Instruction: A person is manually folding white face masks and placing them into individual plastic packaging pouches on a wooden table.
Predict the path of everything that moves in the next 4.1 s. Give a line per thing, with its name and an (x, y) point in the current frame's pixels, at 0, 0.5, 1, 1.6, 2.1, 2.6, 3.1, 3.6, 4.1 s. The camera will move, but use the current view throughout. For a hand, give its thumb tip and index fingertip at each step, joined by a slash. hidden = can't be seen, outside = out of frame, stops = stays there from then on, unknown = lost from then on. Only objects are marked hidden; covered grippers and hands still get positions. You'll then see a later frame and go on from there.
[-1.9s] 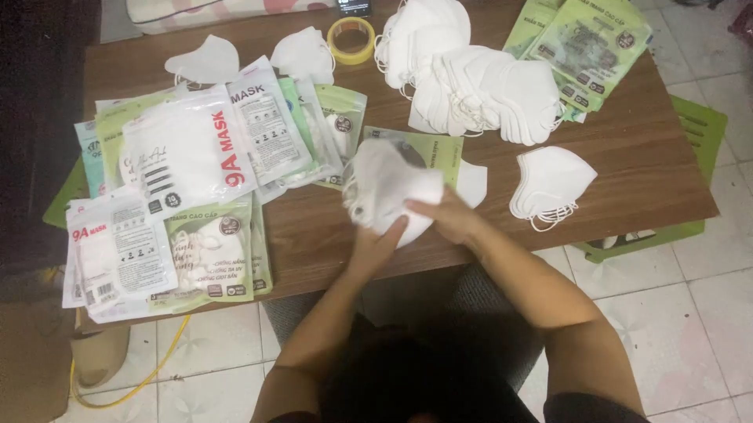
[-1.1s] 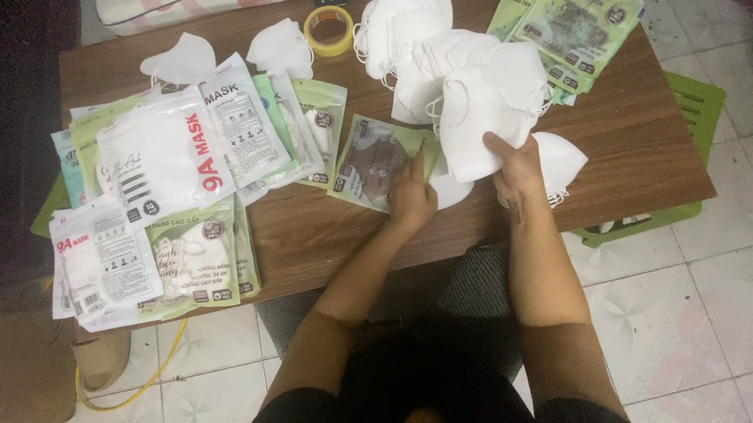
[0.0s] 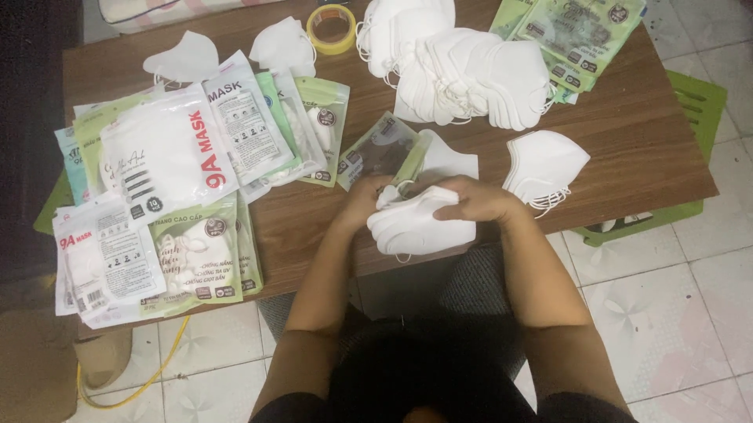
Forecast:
green plastic mask pouch: (384, 157) (397, 162) (389, 144) (390, 141) (411, 156) (419, 220) (382, 214) (284, 177) (155, 162)
stack of white face masks: (421, 221) (414, 238) (431, 206) (423, 173) (410, 160) (413, 227) (376, 222) (285, 194) (164, 169)
left hand: (406, 199)/(405, 185) (406, 191)/(409, 194) (379, 165)/(380, 153) (418, 176)/(420, 162) (443, 199)/(454, 184) (376, 201)/(325, 153) (370, 233)/(360, 218) (275, 236)/(268, 226) (193, 224)/(158, 169)
right hand: (424, 212)/(410, 197) (419, 230)/(402, 217) (442, 199)/(433, 178) (430, 170)/(436, 162) (416, 167)/(420, 156) (461, 160)/(462, 149) (464, 147)/(463, 136) (428, 175)/(424, 159) (467, 151)/(470, 139)

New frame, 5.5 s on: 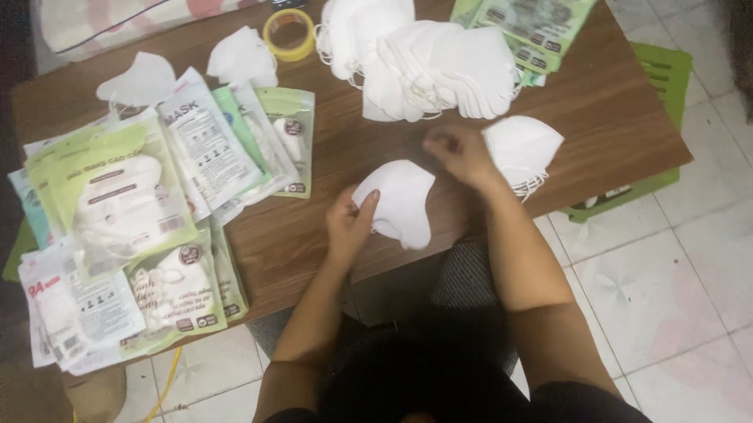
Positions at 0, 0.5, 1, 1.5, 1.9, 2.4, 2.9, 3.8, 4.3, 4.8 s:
white folded face mask: (397, 202) (401, 206) (397, 204) (381, 198) (400, 206) (393, 208) (386, 210) (388, 206) (388, 206) (364, 206)
white folded face mask: (525, 148) (502, 152) (460, 168) (454, 162) (454, 162) (454, 162) (454, 162) (436, 166) (426, 134) (373, 208)
left hand: (379, 195)/(375, 189) (375, 187)/(383, 184) (368, 186)/(376, 184) (377, 188)/(374, 183) (365, 191)/(344, 176) (363, 196)/(366, 188) (362, 194)/(365, 191) (360, 193)/(366, 193) (360, 193)/(366, 192) (354, 190)/(361, 187)
right hand: (425, 142)/(427, 133) (490, 143)/(524, 118) (449, 157)/(475, 121) (403, 146)/(404, 141) (402, 179)/(391, 168) (397, 182)/(390, 173) (441, 163)/(460, 117) (464, 129)/(464, 125) (485, 103)/(488, 102) (394, 172)/(396, 167)

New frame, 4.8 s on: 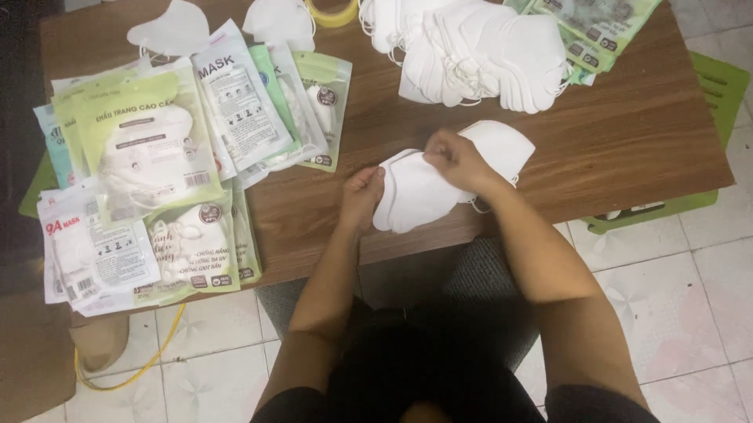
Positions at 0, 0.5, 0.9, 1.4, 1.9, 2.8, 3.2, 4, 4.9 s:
white folded face mask: (499, 150) (499, 150) (499, 150) (499, 150) (482, 119) (411, 191) stops
right hand: (426, 157)/(428, 152) (418, 155)/(420, 153) (465, 129)/(468, 125) (489, 141)/(497, 112) (517, 102)/(521, 96) (415, 166)/(417, 163) (460, 129)/(467, 120) (485, 142)/(493, 119) (491, 136)/(498, 128)

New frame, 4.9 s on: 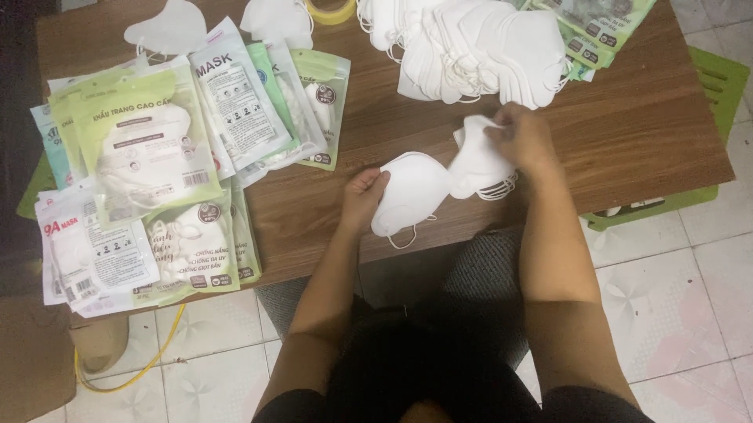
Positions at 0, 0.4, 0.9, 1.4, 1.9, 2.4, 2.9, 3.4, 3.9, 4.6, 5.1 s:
white folded face mask: (479, 155) (461, 177) (412, 188) (411, 186) (413, 188) (413, 190) (413, 190) (395, 192) hidden hidden hidden
white folded face mask: hidden hidden (485, 143) (485, 143) (485, 143) (485, 143) (477, 152) (441, 158) (410, 189) stops
right hand: (490, 134)/(497, 126) (463, 146)/(463, 131) (413, 169)/(416, 165) (436, 145)/(440, 135) (479, 143)/(497, 115) (490, 142)/(504, 118) (501, 139)/(503, 124) (453, 145)/(454, 139) (421, 167)/(420, 165) (436, 145)/(438, 142) (478, 139)/(498, 117)

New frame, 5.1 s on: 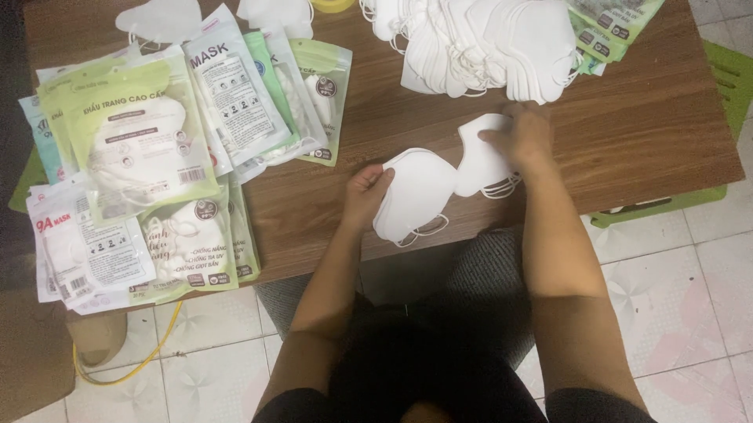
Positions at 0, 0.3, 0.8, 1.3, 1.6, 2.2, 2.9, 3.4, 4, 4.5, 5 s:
white folded face mask: (481, 154) (481, 154) (469, 149) (417, 192) (414, 192) (415, 192) (414, 195) (415, 194) (415, 195) hidden hidden
white folded face mask: hidden hidden hidden (488, 150) (488, 150) (488, 150) (488, 150) (482, 160) (481, 135) (421, 197) (414, 196)
right hand: (483, 134)/(504, 111) (493, 126)/(504, 112) (494, 107)/(499, 104) (430, 151)/(429, 148) (423, 152)/(424, 151) (488, 131)/(505, 110) (490, 131)/(503, 119) (493, 137)/(505, 115) (499, 115)/(519, 94) (421, 173)/(425, 161) (433, 151)/(435, 142)

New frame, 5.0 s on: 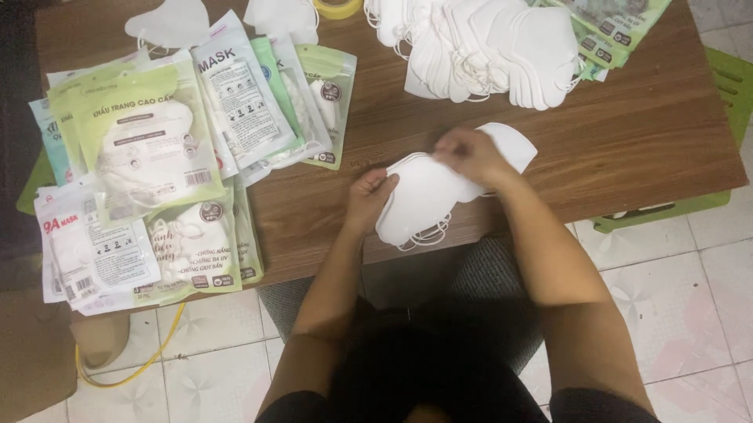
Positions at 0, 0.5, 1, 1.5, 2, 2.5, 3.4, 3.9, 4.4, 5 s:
white folded face mask: (508, 148) (492, 168) (542, 154) (459, 235) (426, 230) (431, 191) (442, 241) (431, 244) (435, 234) (442, 245)
bunch of white face masks: (544, 56) (544, 56) (544, 56) (544, 56) (534, 62) (523, 43) (476, 135) (474, 140) (498, 141) (497, 146)
left hand: (394, 178)/(393, 177) (397, 185)/(398, 166) (402, 154)/(404, 143) (413, 151)/(415, 151) (407, 150)/(414, 151) (406, 150)/(413, 149) (395, 150)/(401, 149) stops
right hand: (436, 155)/(438, 145) (489, 149)/(506, 129) (534, 102)/(550, 91) (430, 154)/(435, 144) (506, 56)/(539, 27) (532, 55)/(537, 14) (517, 114)/(528, 93) (468, 149)/(489, 109) (507, 141)/(530, 109) (529, 99)/(530, 97)

